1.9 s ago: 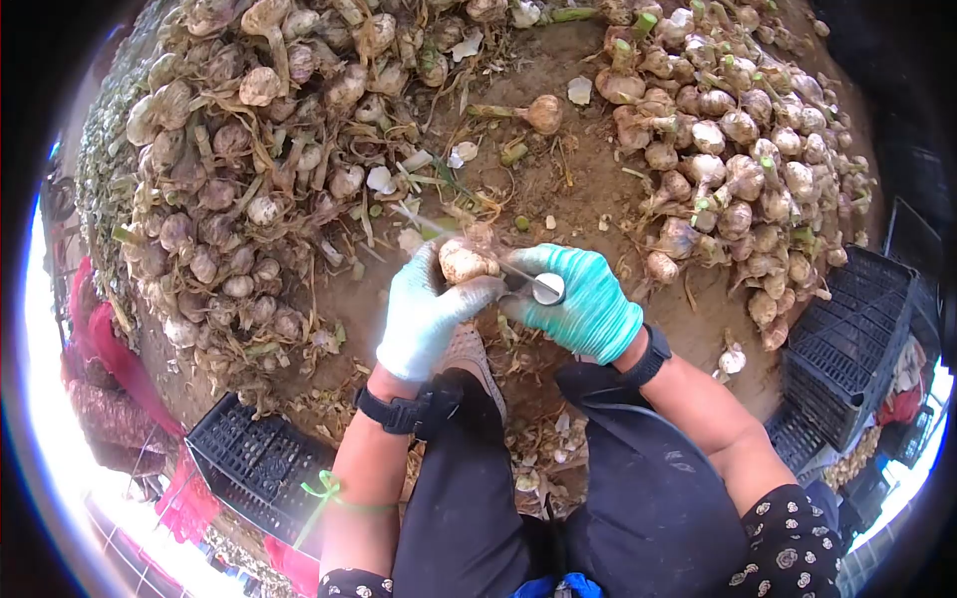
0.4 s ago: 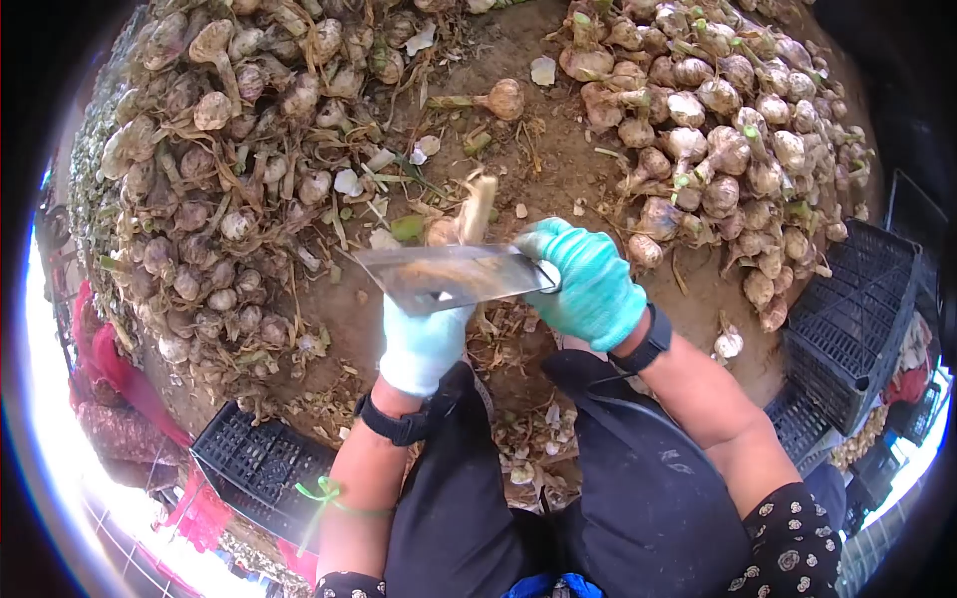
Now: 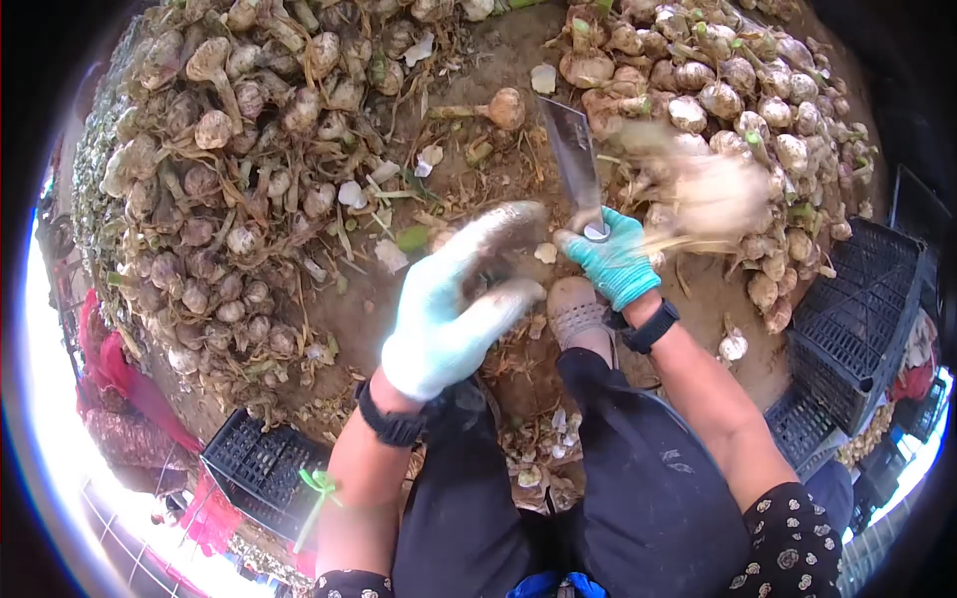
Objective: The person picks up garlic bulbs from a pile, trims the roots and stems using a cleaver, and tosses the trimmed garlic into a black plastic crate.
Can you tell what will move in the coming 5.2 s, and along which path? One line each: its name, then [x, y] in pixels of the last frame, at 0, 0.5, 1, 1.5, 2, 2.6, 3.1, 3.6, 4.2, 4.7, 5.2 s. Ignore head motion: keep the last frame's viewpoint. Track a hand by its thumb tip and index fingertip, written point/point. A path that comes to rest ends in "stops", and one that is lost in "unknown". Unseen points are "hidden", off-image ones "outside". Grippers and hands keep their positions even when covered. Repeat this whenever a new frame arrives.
steel cleaver: [574, 167] [544, 183] [483, 207] [522, 208] [493, 194] [439, 355] [586, 176] [585, 129] [430, 319] [462, 194] [436, 298]
garlic bulb: [450, 252] [455, 254] [486, 300] [449, 320] [470, 292] [448, 283] [529, 204] hidden hidden hidden hidden
garlic bulb: [507, 108] [507, 108] [507, 108] [507, 108] [507, 108] [507, 108] [507, 108] [512, 115] [441, 253] [441, 302] [394, 327]
left hand: [506, 283]/[506, 217] [471, 272]/[446, 219] [508, 322]/[505, 303] [461, 298]/[452, 276] [497, 316]/[450, 251] [427, 279]/[439, 248] [539, 276]/[479, 172] [520, 142]/[494, 95] [461, 259]/[444, 224] [481, 333]/[424, 257] [406, 327]/[401, 298]
right hand: [560, 240]/[571, 235] [548, 257]/[560, 244] [518, 283]/[529, 252] [538, 278]/[548, 259] [488, 265]/[496, 282] [516, 314]/[508, 291] [568, 233]/[580, 228] [577, 183]/[589, 178] [515, 292]/[503, 271] [464, 283]/[470, 276] [484, 298]/[484, 277]

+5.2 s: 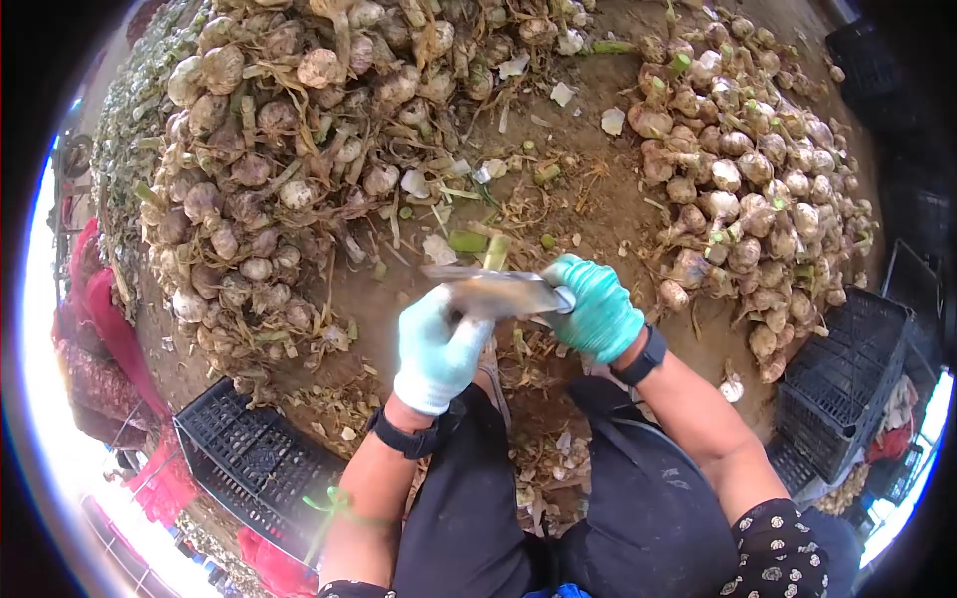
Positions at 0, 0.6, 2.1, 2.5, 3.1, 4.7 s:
steel cleaver: [501, 293] [626, 197] [575, 227] [568, 220] [550, 216] [414, 332]
garlic bulb: hidden hidden [518, 339] [519, 301] [441, 273] hidden
left hand: [484, 309]/[479, 282] [382, 201]/[400, 159] [556, 385]/[534, 311] [510, 299]/[470, 263] [455, 264]/[446, 251] [403, 317]/[405, 288]
right hand: [547, 300]/[550, 281] [600, 254]/[607, 248] [582, 285]/[588, 281] [532, 312]/[535, 286] [567, 276]/[574, 262] [493, 323]/[485, 307]

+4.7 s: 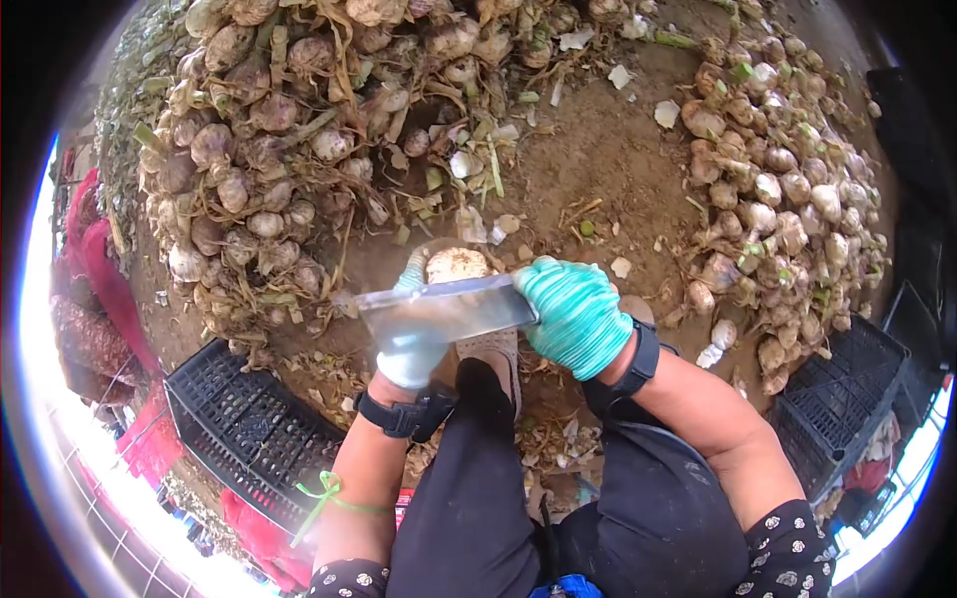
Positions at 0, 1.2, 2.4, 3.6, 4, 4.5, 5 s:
steel cleaver: [449, 311] [521, 279] [654, 181] [808, 593] outside hidden outside
black plastic crate: [251, 434] [251, 434] [251, 434] [248, 491] [249, 493] [242, 482] hidden
garlic bulb: [456, 269] [513, 278] hidden hidden hidden hidden hidden
left hand: [432, 291]/[436, 259] [544, 287]/[533, 260] [496, 209]/[506, 177] [313, 514]/[299, 509] [306, 516]/[300, 508] [309, 506]/[290, 494] unknown
right hand: [536, 309]/[530, 292] [594, 282]/[591, 259] [623, 244]/[629, 242] [758, 589]/[760, 581] outside [897, 417]/[900, 406] outside

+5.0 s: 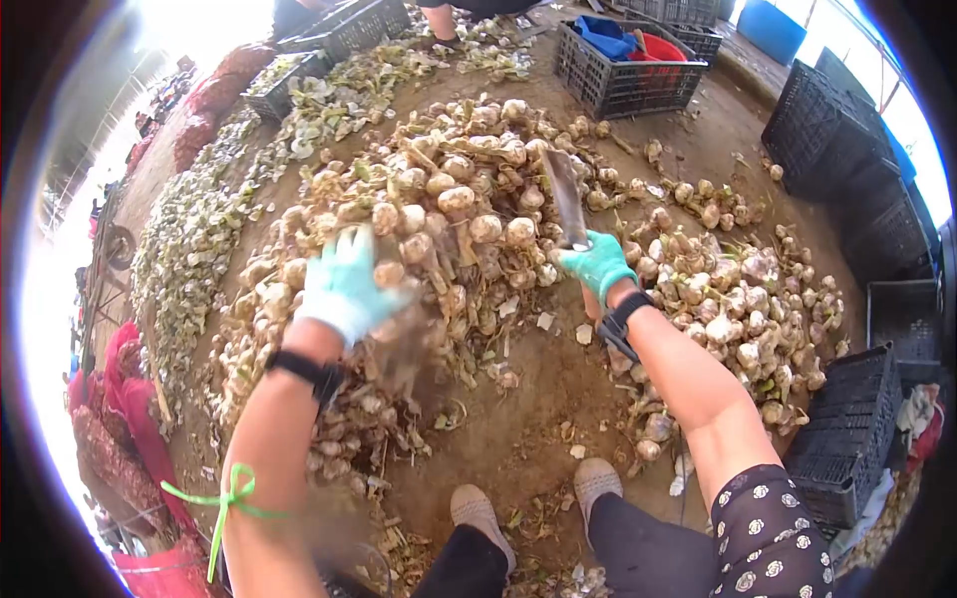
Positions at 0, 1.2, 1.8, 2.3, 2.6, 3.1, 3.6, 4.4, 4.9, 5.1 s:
steel cleaver: [565, 199] [588, 366] [613, 350] [511, 458] [503, 500] [591, 399] [492, 509] [552, 411] [542, 438] [617, 399]
garlic bulb: hidden hidden hidden [485, 434] [520, 461] [509, 479] [500, 471] [526, 471] [501, 498] [670, 405]
left hand: [400, 293]/[359, 227] [464, 418]/[456, 387] [483, 329]/[467, 283] [474, 477]/[473, 433] [507, 470]/[513, 444] [531, 514]/[514, 459] [483, 471]/[500, 460] [516, 485]/[498, 442] [500, 478]/[497, 465] [532, 439]/[528, 410]
right hand: [557, 255]/[562, 246] [575, 406]/[579, 400] [586, 391]/[589, 383] [553, 464]/[546, 442] [560, 486]/[552, 471] [570, 448]/[576, 442] [548, 494]/[537, 480] [539, 476]/[534, 461] [579, 451]/[580, 445] [604, 437]/[613, 430]

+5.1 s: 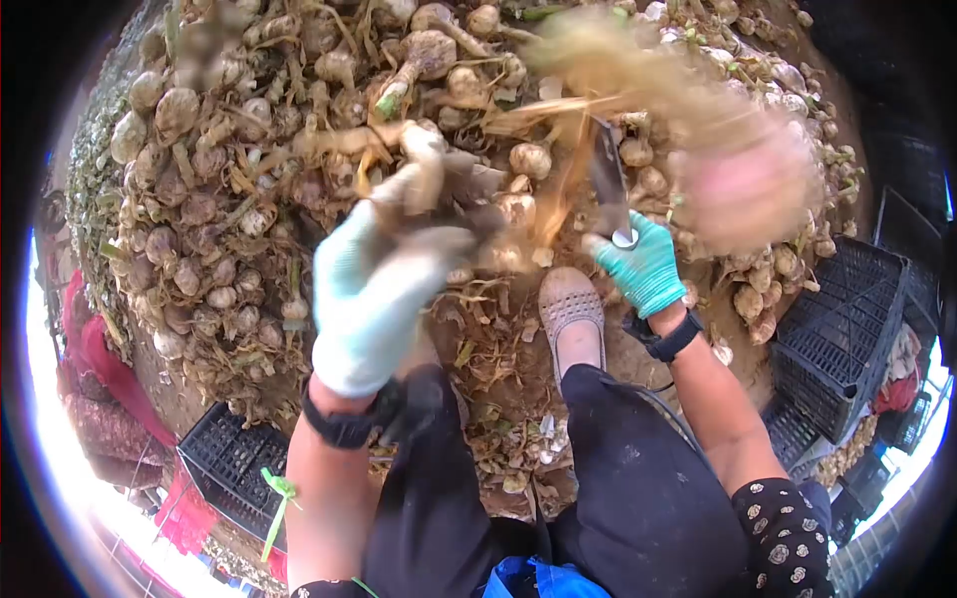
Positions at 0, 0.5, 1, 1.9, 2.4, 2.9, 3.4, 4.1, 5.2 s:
steel cleaver: [607, 179] [627, 181] [460, 320] [543, 185] [464, 258] [596, 182] [551, 215] [536, 203] [559, 189]
garlic bulb: hidden hidden [471, 261] [455, 292] [455, 322] [820, 90] hidden hidden hidden
garlic bulb: [516, 209] [516, 209] [516, 209] [516, 209] [516, 209] [516, 214] [516, 220] [524, 357] [549, 247]
left hand: [442, 228]/[438, 170] [469, 252]/[475, 199] [442, 252]/[461, 226] [502, 337]/[456, 248] [455, 295]/[457, 279] [526, 209]/[522, 143] [540, 245]/[519, 186] [550, 391]/[549, 314] [506, 236]/[494, 178]
right hand: [587, 239]/[599, 229] [643, 232]/[655, 221] [549, 303]/[535, 276] [510, 275]/[514, 277] [500, 298]/[507, 263] [574, 246]/[585, 243] [578, 255]/[593, 238] [554, 249]/[560, 242] [571, 254]/[588, 244]

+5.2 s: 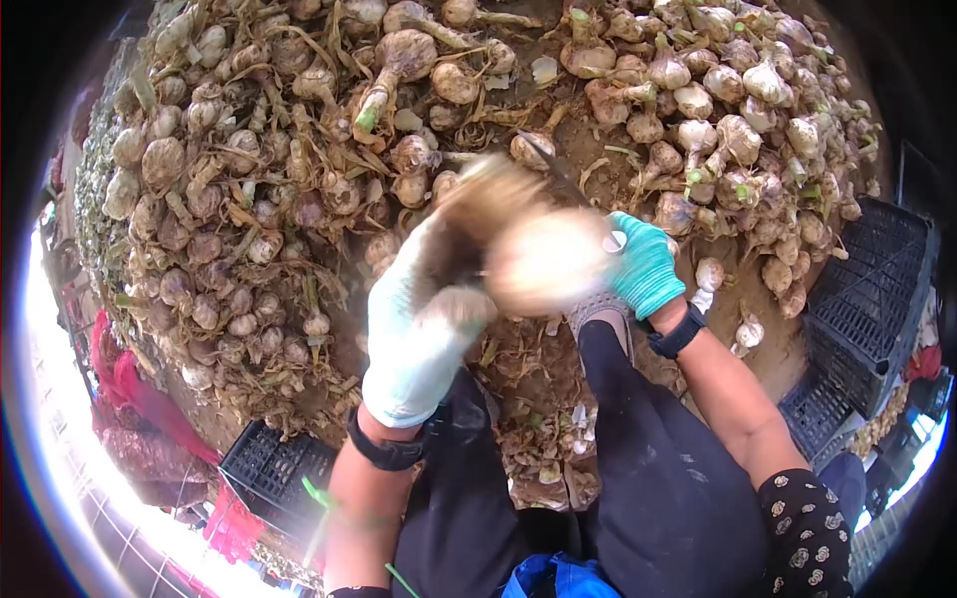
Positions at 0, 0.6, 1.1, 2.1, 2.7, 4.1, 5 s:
steel cleaver: [565, 179] [547, 202] [436, 371] [484, 253] [551, 190] [447, 328] [545, 206]
garlic bulb: [447, 185] [478, 210] [463, 291] [476, 329] [744, 95] hidden hidden
garlic bulb: hidden hidden hidden hidden hidden [452, 281] [509, 376]
left hand: [490, 269]/[477, 195] [507, 241]/[464, 190] [477, 295]/[466, 257] [466, 295]/[475, 279] [365, 247]/[356, 220] [452, 305]/[450, 264] [554, 417]/[517, 343]
right hand: [584, 248]/[602, 235] [576, 240]/[583, 224] [537, 337]/[516, 310] [506, 324]/[509, 282] [553, 254]/[575, 247] [535, 312]/[527, 291] [579, 248]/[586, 243]

